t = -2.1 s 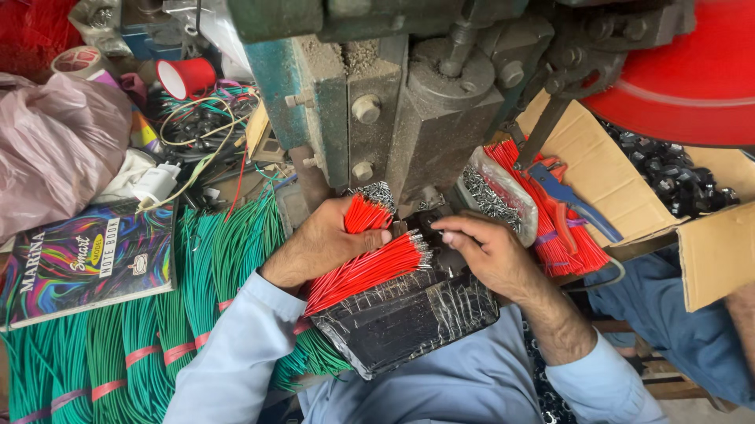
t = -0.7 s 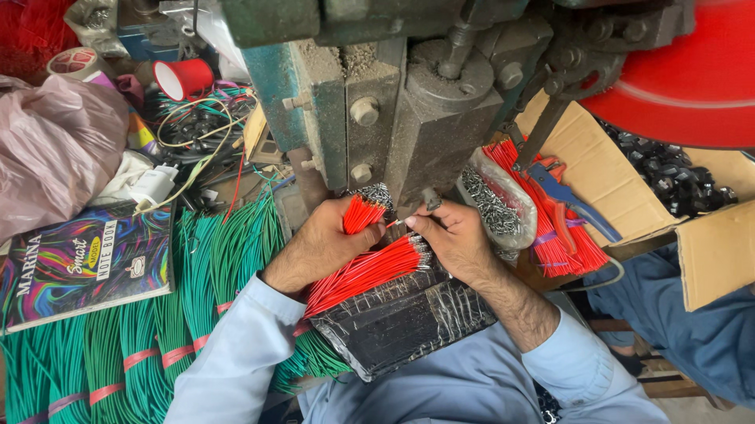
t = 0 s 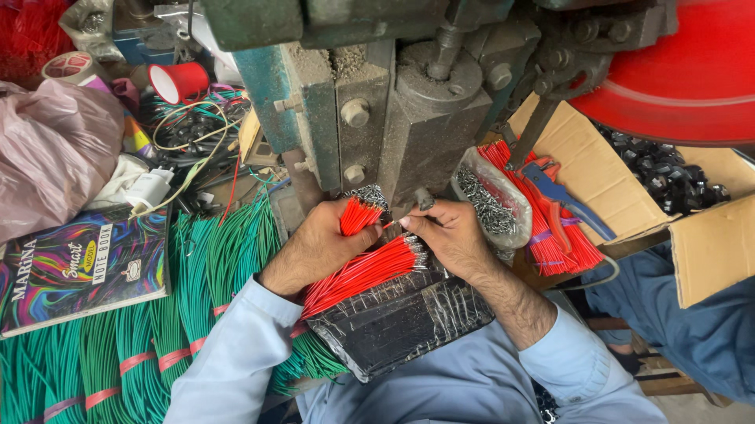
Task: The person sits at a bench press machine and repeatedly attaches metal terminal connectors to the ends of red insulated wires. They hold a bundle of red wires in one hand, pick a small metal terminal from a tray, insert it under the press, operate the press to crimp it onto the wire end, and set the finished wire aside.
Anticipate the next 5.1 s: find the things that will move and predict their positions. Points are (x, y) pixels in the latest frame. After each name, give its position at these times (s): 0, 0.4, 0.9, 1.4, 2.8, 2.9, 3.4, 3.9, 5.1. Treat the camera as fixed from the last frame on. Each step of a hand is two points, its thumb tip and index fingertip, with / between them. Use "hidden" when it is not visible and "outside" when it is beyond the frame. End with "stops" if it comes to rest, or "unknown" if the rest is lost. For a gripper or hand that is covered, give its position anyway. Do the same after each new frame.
bundle of red wires: (359, 217) (358, 215) (359, 216) (357, 216) (357, 215) (357, 213) (366, 221) (378, 238) (362, 217)
handful of small metal terminals: hidden hidden hidden hidden hidden hidden hidden (489, 193) (445, 272)
left hand: (377, 231)/(375, 227) (377, 229)/(375, 225) (380, 232)/(374, 229) (378, 232)/(378, 227) (370, 231)/(374, 227) (370, 232)/(373, 228) (383, 241)/(380, 229) (389, 254)/(383, 243) (381, 237)/(382, 231)
right hand: (407, 222)/(404, 219) (406, 222)/(404, 219) (439, 249)/(434, 243) (441, 280)/(449, 263) (408, 222)/(404, 218) (406, 223)/(402, 218) (484, 213)/(475, 195) (490, 197)/(484, 191) (457, 238)/(449, 226)

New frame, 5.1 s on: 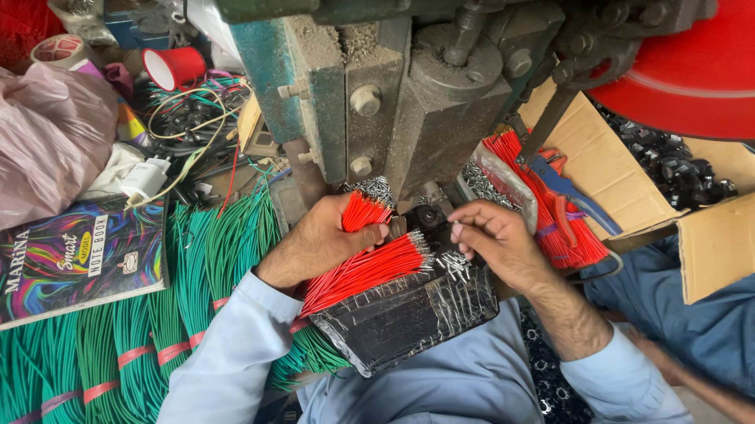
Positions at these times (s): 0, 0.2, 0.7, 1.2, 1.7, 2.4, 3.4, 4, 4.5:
right hand: (461, 233)/(453, 220) (440, 218)/(433, 207) (416, 219)/(411, 213) stops

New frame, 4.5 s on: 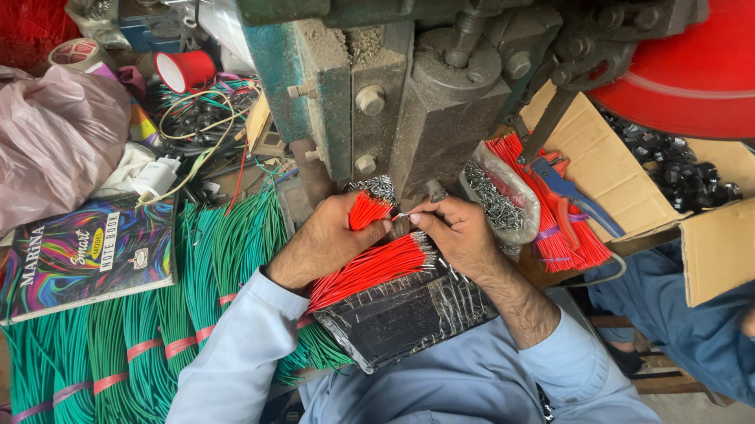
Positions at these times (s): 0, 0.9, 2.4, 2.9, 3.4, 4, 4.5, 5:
right hand: (417, 219)/(413, 214) (417, 218)/(413, 213) (418, 218)/(414, 213) (417, 216)/(414, 211) (415, 216)/(414, 215) (415, 214)/(412, 209) (441, 232)/(434, 225) (456, 246)/(456, 239)

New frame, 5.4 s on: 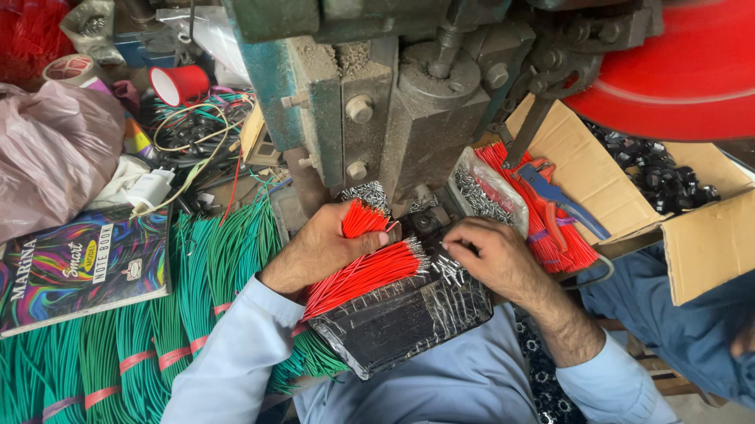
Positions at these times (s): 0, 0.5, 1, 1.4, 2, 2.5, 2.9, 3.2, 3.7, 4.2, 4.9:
left hand: (386, 238)/(382, 233) (377, 233)/(376, 232) (373, 232)/(374, 228) (379, 235)/(375, 230) (381, 237)/(381, 229) (375, 231)/(374, 228) (375, 230)/(373, 228) (375, 229)/(374, 224) (380, 234)/(377, 229) (379, 235)/(377, 228) (372, 229)/(373, 226)
right hand: (451, 247)/(449, 240) (420, 223)/(414, 216) (407, 223)/(404, 219) (416, 234)/(410, 227) (458, 232)/(456, 228) (415, 222)/(408, 216) (404, 224)/(402, 219) (404, 224)/(400, 219) (445, 264)/(441, 250) (440, 239)/(443, 235) (405, 224)/(403, 220)

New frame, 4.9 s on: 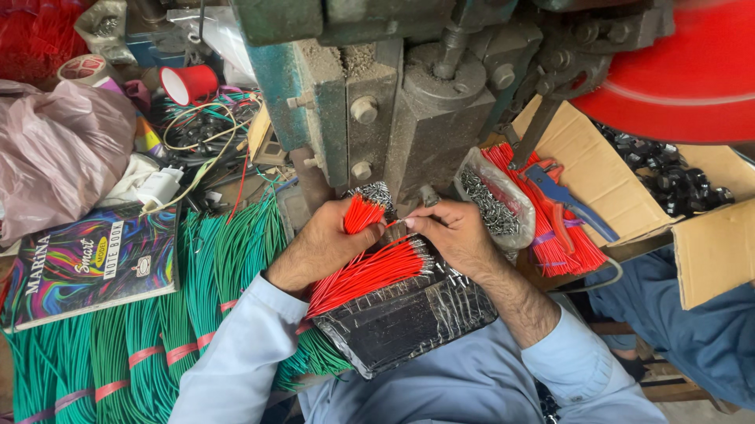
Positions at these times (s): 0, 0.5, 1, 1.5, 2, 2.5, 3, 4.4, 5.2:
left hand: (378, 229)/(380, 226) (386, 237)/(383, 229) (384, 237)/(382, 229) (381, 235)/(383, 229) (381, 231)/(382, 225) (380, 230)/(380, 227) (386, 233)/(384, 228) (388, 241)/(385, 229) (383, 237)/(382, 229)
right hand: (412, 224)/(409, 220) (422, 236)/(414, 230) (449, 259)/(454, 252) (426, 227)/(419, 221) (412, 220)/(407, 217) (410, 221)/(404, 217) (450, 247)/(447, 240) (441, 242)/(431, 237) (466, 250)/(454, 240)

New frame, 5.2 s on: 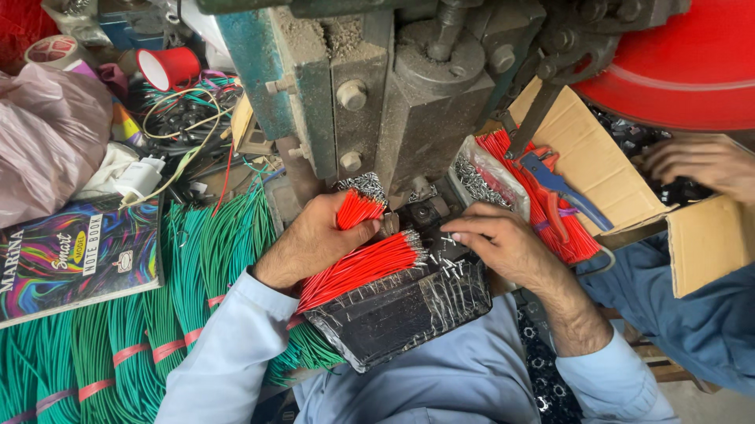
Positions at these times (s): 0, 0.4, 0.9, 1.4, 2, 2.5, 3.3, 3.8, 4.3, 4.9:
right hand: (459, 239)/(447, 230) (464, 235)/(466, 231) (412, 215)/(405, 204) (406, 216)/(403, 209) (405, 217)/(401, 209) (409, 223)/(404, 215) (455, 226)/(450, 213) (416, 215)/(413, 205) (405, 215)/(403, 209) (405, 214)/(403, 208)

